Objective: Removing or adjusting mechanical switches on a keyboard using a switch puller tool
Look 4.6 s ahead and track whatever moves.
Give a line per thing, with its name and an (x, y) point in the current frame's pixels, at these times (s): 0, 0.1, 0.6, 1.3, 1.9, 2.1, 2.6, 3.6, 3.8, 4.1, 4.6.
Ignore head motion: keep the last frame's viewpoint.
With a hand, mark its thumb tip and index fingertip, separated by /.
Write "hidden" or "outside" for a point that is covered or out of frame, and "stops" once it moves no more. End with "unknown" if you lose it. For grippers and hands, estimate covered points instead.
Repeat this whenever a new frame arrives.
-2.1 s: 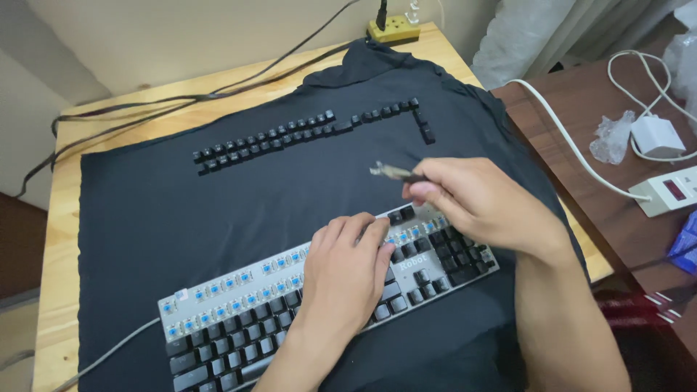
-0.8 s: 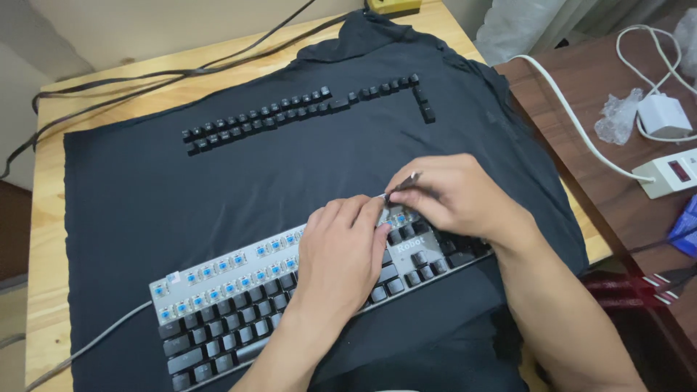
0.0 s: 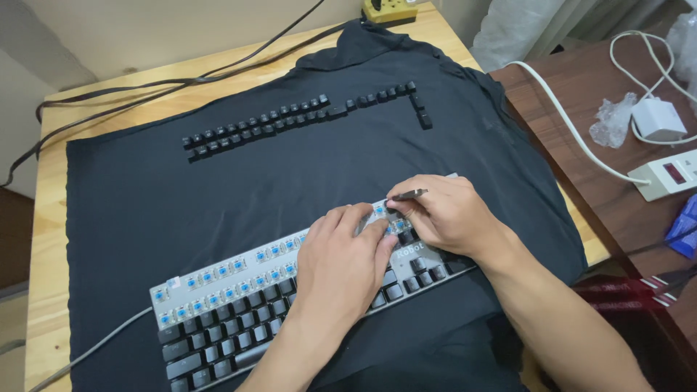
metal keycap and switch puller: (407, 196) (408, 196) (412, 200) (411, 202) (416, 215) (413, 222) (425, 217) (458, 233) (432, 243) (423, 230) (402, 115)
black keycap: (391, 207) (391, 207) (391, 207) (391, 207) (382, 219) (372, 222) (379, 221) (385, 221) (385, 216) (377, 209) (373, 121)
left hand: (391, 238)/(383, 222) (397, 241)/(383, 219) (400, 243)/(383, 222) (398, 246)/(382, 223) (391, 232)/(377, 209) (386, 226)/(378, 212) (391, 227)/(381, 213) (393, 230)/(389, 211) (383, 223)/(386, 202) (374, 221)/(372, 194) (381, 227)/(380, 204)
right hand: (392, 199)/(393, 198) (392, 198)/(394, 197) (394, 202)/(396, 197) (394, 204)/(397, 197) (387, 213)/(388, 215) (383, 220)/(385, 220) (389, 215)/(391, 220) (431, 214)/(418, 222) (386, 220)/(389, 208) (382, 217)/(377, 203) (379, 127)/(373, 112)

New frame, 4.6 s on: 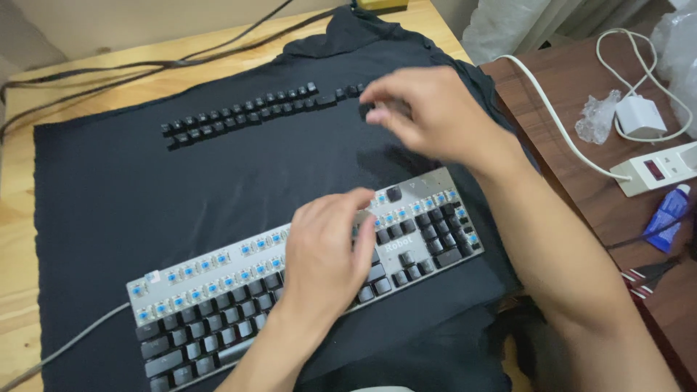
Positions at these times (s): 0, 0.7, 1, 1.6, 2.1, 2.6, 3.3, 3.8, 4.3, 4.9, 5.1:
metal keycap and switch puller: (394, 106) (324, 66) (327, 57) (388, 82) (413, 140) (450, 140) (439, 147) (432, 161) (413, 173) (407, 180) (409, 182)
black keycap: (366, 110) (315, 84) (325, 85) stops
left hand: (372, 220)/(371, 197) (374, 229)/(372, 209) (374, 230)/(372, 210) (380, 233)/(373, 213) (380, 233)/(373, 215) (380, 232)/(373, 214) (380, 231)/(372, 211) (381, 230)/(373, 212) (382, 231)/(376, 215) (395, 239)/(377, 219) (407, 263)/(379, 219)
right hand: (370, 118)/(365, 102) (334, 81)/(327, 79) (336, 71)/(332, 73) (378, 88)/(369, 100) (411, 149)/(409, 173) (421, 152)/(412, 155) (407, 164)/(401, 175) (402, 175)/(396, 177) (393, 183)/(393, 187) stops

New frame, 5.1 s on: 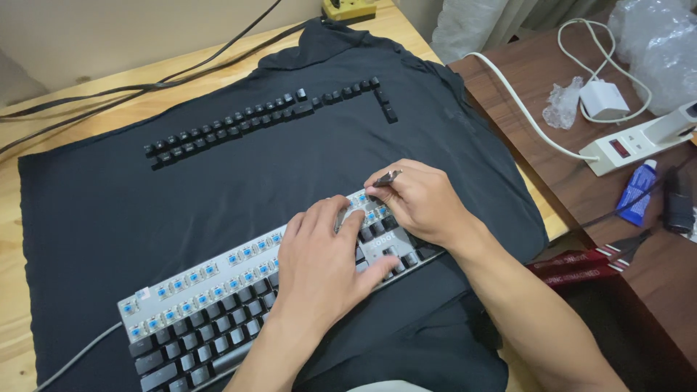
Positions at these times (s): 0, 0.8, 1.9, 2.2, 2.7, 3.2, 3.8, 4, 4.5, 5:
metal keycap and switch puller: (384, 180) (387, 181) (385, 210) (388, 211) (398, 212) (414, 204) (404, 222) (402, 218) (393, 199) (361, 53)
black keycap: (374, 196) (374, 196) (346, 226) (347, 223) (354, 220) (357, 221) (358, 212) (357, 213) (353, 211) (350, 81)
left hand: (390, 257)/(359, 217) (392, 290)/(359, 213) (364, 229)/(352, 203) (365, 223)/(356, 216) (370, 227)/(365, 213) (365, 234)/(357, 195) (357, 224)/(358, 198) (358, 224)/(355, 200) (354, 230)/(349, 196) (367, 234)/(358, 203)
right hand: (369, 184)/(368, 188) (370, 187)/(371, 189) (357, 212)/(353, 216) (360, 209)/(356, 217) (362, 209)/(357, 211) (368, 203)/(368, 200) (365, 210)/(355, 199) (367, 211)/(354, 202) (360, 216)/(352, 205) (358, 88)/(359, 77)

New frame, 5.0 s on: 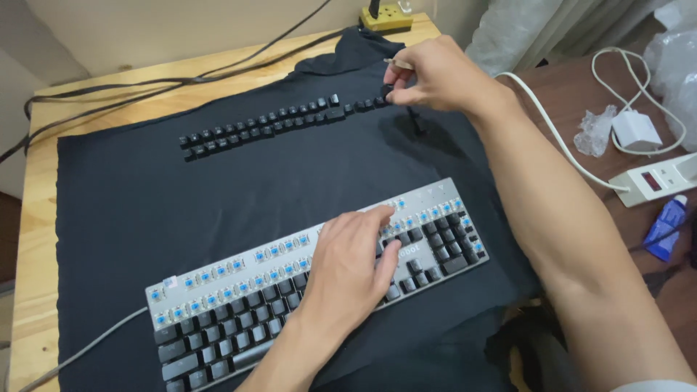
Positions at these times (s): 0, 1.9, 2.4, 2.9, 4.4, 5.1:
metal keycap and switch puller: (401, 65) (494, 196) (500, 220) (508, 198) (495, 194) (488, 220)
black keycap: (388, 91) (343, 99) stops
left hand: (397, 244)/(392, 212) (426, 292)/(451, 290) unknown
right hand: (394, 99)/(396, 88) (474, 208)/(468, 188) (479, 224)/(473, 210) (505, 214)/(482, 197) (468, 207)/(471, 199) (467, 219)/(466, 220)

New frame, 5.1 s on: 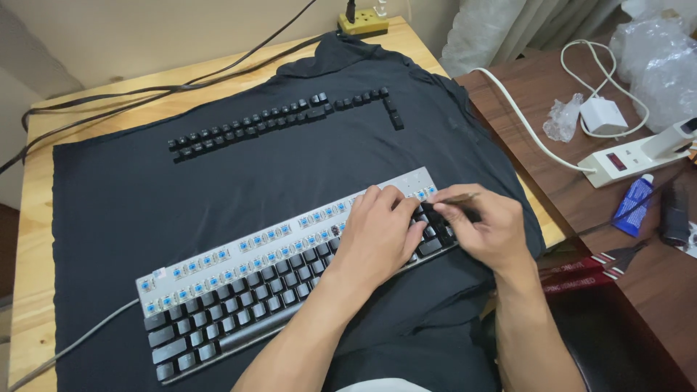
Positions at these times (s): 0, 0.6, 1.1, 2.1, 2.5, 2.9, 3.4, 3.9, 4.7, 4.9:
metal keycap and switch puller: (455, 199) (458, 186) (452, 187) (457, 199) (499, 189) (467, 207) (470, 204) (470, 190) (435, 197) (427, 191)
black keycap: (428, 207) (428, 207) (428, 207) (428, 207) (452, 192) (421, 211) (423, 207) (424, 203) (403, 185) (395, 181)
left hand: (422, 224)/(416, 204) (422, 224)/(416, 202) (421, 223)/(416, 199) (424, 225)/(418, 200) (425, 223)/(418, 199) (433, 220)/(428, 205) (430, 214)/(424, 202) (427, 212)/(424, 190) (401, 188)/(404, 174) (396, 186)/(396, 173)
right hand: (436, 200)/(435, 201) (432, 194)/(434, 190) (431, 192)/(434, 190) (432, 193)/(433, 198) (455, 184)/(463, 190) (433, 206)/(437, 208) (433, 202)/(439, 205) (434, 191)/(442, 190) (415, 192)/(404, 177) (408, 188)/(397, 177)

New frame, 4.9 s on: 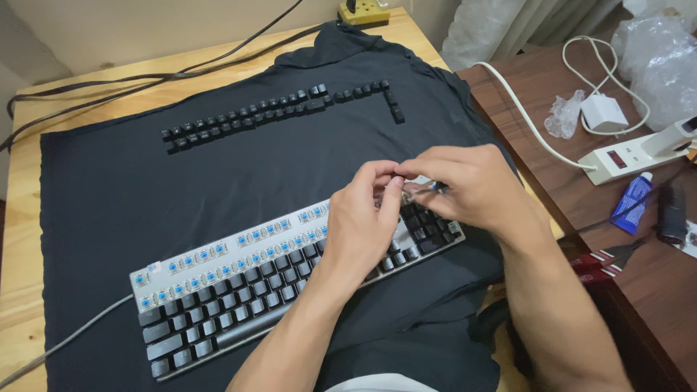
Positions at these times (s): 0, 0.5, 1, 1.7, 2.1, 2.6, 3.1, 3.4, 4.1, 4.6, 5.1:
metal keycap and switch puller: (429, 187) (424, 103) (382, 88) (396, 71) (434, 71) (460, 162) (445, 188) (449, 185) (444, 197) (444, 202) (472, 213)
black keycap: (397, 176) (407, 105) (380, 98) stops
left hand: (398, 181)/(398, 168) (404, 192)/(402, 169) (413, 203)/(411, 185) (420, 212)/(421, 197) (412, 213)/(413, 208) (406, 212)/(405, 206) (405, 214)/(404, 208) (404, 213)/(404, 207) (398, 220)/(404, 204) (400, 218)/(403, 203) (433, 219)/(419, 196)
right hand: (410, 184)/(399, 172) (417, 118)/(408, 108) (392, 100)/(383, 90) (402, 87)/(392, 81) (437, 82)/(421, 91) (436, 171)/(432, 169) (426, 191)/(424, 192) (423, 193)/(426, 190) (419, 197)/(420, 197) (428, 196)/(429, 197) (435, 205)/(444, 204)

